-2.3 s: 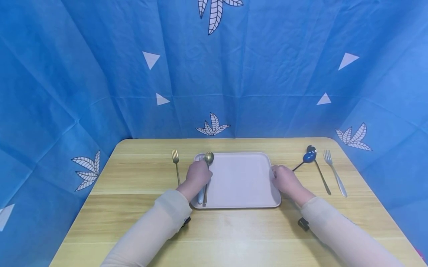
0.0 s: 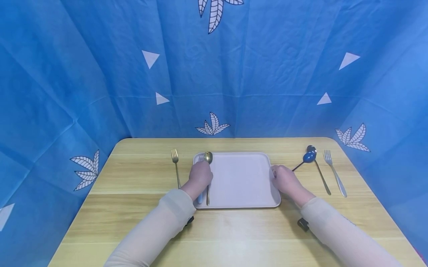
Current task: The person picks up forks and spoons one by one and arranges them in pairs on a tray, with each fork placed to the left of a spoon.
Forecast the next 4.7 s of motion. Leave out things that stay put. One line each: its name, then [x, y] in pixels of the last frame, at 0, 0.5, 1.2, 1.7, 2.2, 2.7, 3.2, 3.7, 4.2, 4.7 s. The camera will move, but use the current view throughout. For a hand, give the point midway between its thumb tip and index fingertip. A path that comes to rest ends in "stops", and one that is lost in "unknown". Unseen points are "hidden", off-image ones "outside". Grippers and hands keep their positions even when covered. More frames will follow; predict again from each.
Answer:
left hand: [205, 176] [205, 175] [201, 170] [192, 163] [183, 161] [178, 166] [175, 167] [174, 166] [171, 165] [172, 169]

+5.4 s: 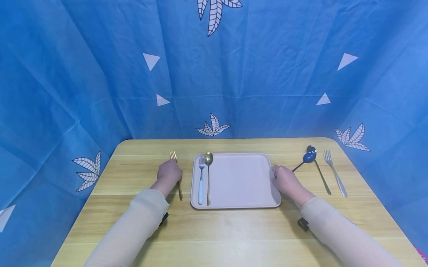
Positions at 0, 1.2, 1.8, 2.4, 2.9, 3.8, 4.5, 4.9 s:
gold fork: [177, 176] [178, 178] [177, 179] [179, 179] [184, 178] [196, 177] [204, 178] [208, 178]
left hand: [173, 168] [174, 174] [174, 175] [177, 175] [182, 173] [194, 173] [203, 173] [206, 174]

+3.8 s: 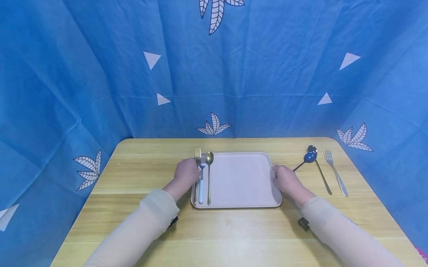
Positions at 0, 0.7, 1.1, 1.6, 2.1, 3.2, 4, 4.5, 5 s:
gold fork: [197, 177] [205, 177] [209, 177] [213, 178] [218, 178] [222, 179] [226, 178] stops
left hand: [195, 173] [203, 173] [207, 174] [212, 175] [215, 175] [220, 177] [223, 177] stops

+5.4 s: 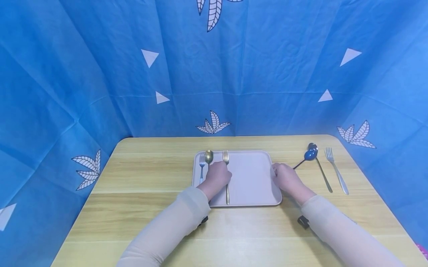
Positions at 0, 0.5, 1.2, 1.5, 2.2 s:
left hand: [224, 177] [221, 173] [203, 167] [196, 164] [189, 170]

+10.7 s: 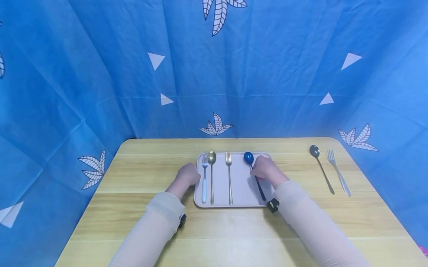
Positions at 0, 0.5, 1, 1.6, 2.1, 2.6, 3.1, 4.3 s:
blue spoon: [255, 177] [251, 177] [247, 177] [243, 177] stops
right hand: [253, 174] [249, 174] [244, 174] [240, 175] stops

